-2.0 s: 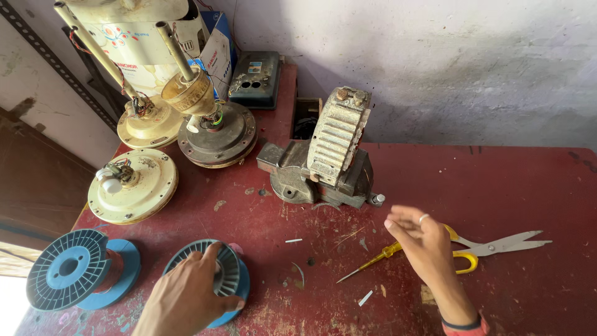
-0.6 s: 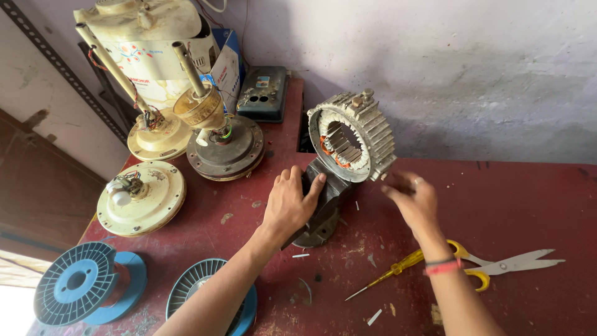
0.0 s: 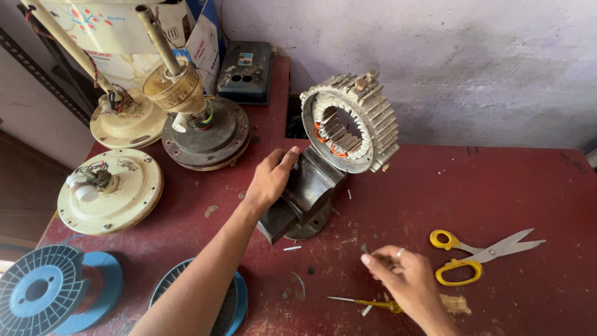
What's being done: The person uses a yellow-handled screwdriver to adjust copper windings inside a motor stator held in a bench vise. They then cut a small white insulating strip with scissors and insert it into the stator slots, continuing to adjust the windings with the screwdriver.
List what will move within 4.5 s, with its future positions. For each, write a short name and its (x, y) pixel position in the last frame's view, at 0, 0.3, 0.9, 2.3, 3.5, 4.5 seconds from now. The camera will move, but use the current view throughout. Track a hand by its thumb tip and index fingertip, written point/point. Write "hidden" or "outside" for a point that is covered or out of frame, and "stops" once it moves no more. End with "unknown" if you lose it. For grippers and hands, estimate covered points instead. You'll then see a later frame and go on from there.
yellow-handled screwdriver: (384, 304) (384, 304) (384, 304) (480, 231) (405, 151) (380, 183)
ribbed motor stator: (350, 124) (350, 122) (339, 117) stops
dark metal bench vise: (303, 196) (310, 204) (323, 209) stops
left hand: (296, 149)/(292, 160) (307, 163)/(305, 167) (328, 206)/(301, 191) (296, 164)/(301, 138) (325, 161)/(310, 136) (327, 149)/(309, 132)
right hand: (366, 256)/(369, 258) (309, 260)/(322, 240) (321, 289)/(330, 259) (464, 247)/(449, 229) (363, 149)/(358, 143) (349, 163)/(349, 158)

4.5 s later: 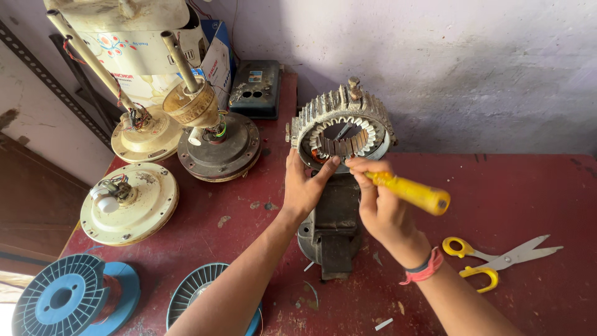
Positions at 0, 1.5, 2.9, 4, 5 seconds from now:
yellow-handled screwdriver: (392, 183) (413, 176) (378, 116) (396, 146) (402, 164)
left hand: (336, 160)/(318, 145) (344, 166)/(339, 139) (341, 166)/(337, 143) (346, 169)/(338, 144) (344, 164)/(337, 142)
right hand: (359, 171)/(359, 167) (388, 190)/(386, 195) (350, 133)/(356, 136) (367, 147)/(367, 153) (369, 160)/(369, 160)

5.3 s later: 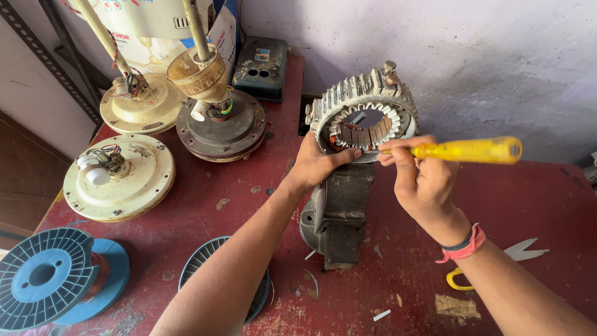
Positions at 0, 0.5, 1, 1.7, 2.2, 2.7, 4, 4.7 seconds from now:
yellow-handled screwdriver: (434, 151) (414, 136) (403, 113) (430, 109) (372, 102) (399, 134) (426, 108) (428, 123)
right hand: (398, 146)/(396, 147) (379, 138)/(383, 140) (373, 129)/(380, 141) (399, 118)/(395, 127) (364, 129)/(383, 139) (380, 143)/(377, 143) (382, 158)/(400, 118) (367, 153)/(378, 123)

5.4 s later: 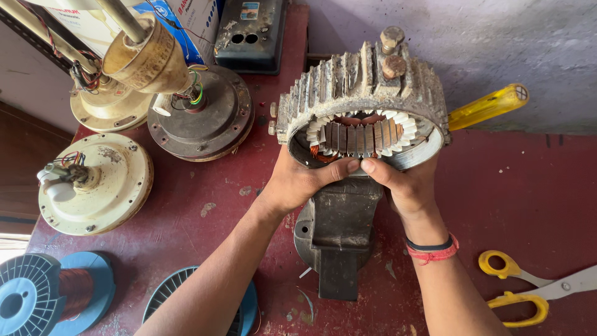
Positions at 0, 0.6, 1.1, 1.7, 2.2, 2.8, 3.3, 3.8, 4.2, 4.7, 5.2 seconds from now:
yellow-handled screwdriver: (465, 116) (466, 121) (574, 173) (490, 228) (454, 198) (444, 206) (434, 214) (414, 219) (382, 256) (454, 209) (411, 174)
left hand: (357, 167)/(354, 125) (358, 172)/(354, 130) (323, 169)/(321, 112) (319, 167)/(317, 126) (318, 164)/(318, 130) (317, 163)/(316, 129) (316, 166)/(317, 130) (316, 167)/(317, 129) (323, 161)/(321, 134) (326, 163)/(320, 131) (323, 170)/(321, 132)
right hand: (367, 160)/(380, 117) (369, 165)/(382, 118) (546, 174)/(509, 167) (416, 205)/(418, 192) (387, 176)/(400, 171) (380, 168)/(389, 183) (369, 173)/(384, 189) (356, 172)/(362, 191) (335, 206)/(342, 209) (377, 175)/(386, 187) (348, 162)/(362, 178)

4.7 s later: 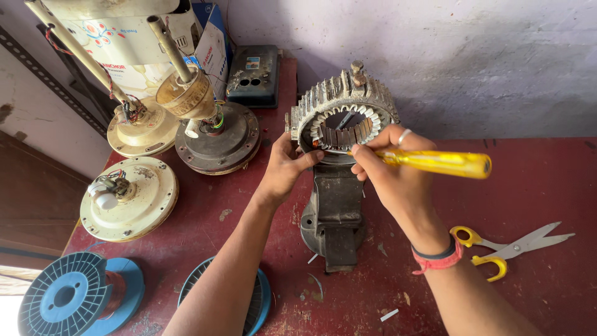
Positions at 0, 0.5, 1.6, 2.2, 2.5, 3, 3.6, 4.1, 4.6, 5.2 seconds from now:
yellow-handled screwdriver: (409, 159) (379, 143) (373, 209) (357, 224) (402, 205) (394, 172) (385, 198) (397, 178) (395, 165) (382, 198)
right hand: (358, 146)/(365, 153) (338, 142)/(349, 151) (344, 174)/(352, 180) (338, 181)/(348, 187) (356, 175)/(363, 174) (353, 153)/(358, 156) (344, 168)/(350, 169) (359, 156)/(366, 158) (353, 150)/(358, 153) (342, 171)/(347, 168)

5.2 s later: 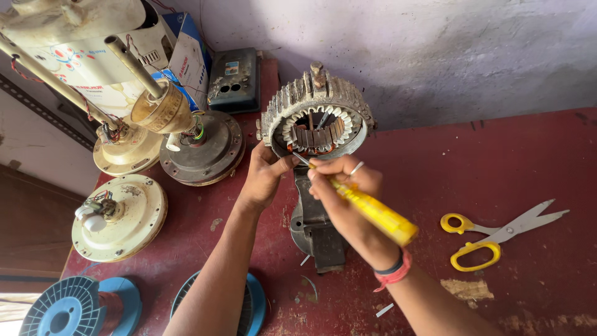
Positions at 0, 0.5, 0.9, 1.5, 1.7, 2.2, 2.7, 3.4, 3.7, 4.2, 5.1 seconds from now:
yellow-handled screwdriver: (354, 197) (349, 159) (341, 196) (344, 190) (343, 213) (384, 199) (371, 155) (363, 188) (361, 182) (358, 200) (375, 153)
left hand: (298, 158)/(295, 133) (296, 160)/(295, 135) (296, 153)/(293, 138) (297, 152)/(292, 140) (298, 154)/(296, 143) (297, 151)/(293, 135) (310, 159)/(288, 127) (310, 151)/(288, 125) (312, 152)/(288, 124) (313, 151)/(283, 124) (322, 159)/(313, 129)
right hand: (312, 173)/(317, 170) (310, 155)/(313, 156) (306, 175)/(314, 174) (313, 174)/(322, 174) (314, 186)/(322, 188) (336, 172)/(342, 173) (328, 152)/(331, 150) (326, 175)/(329, 170) (329, 172)/(334, 168) (327, 182)/(326, 174) (330, 155)/(345, 112)

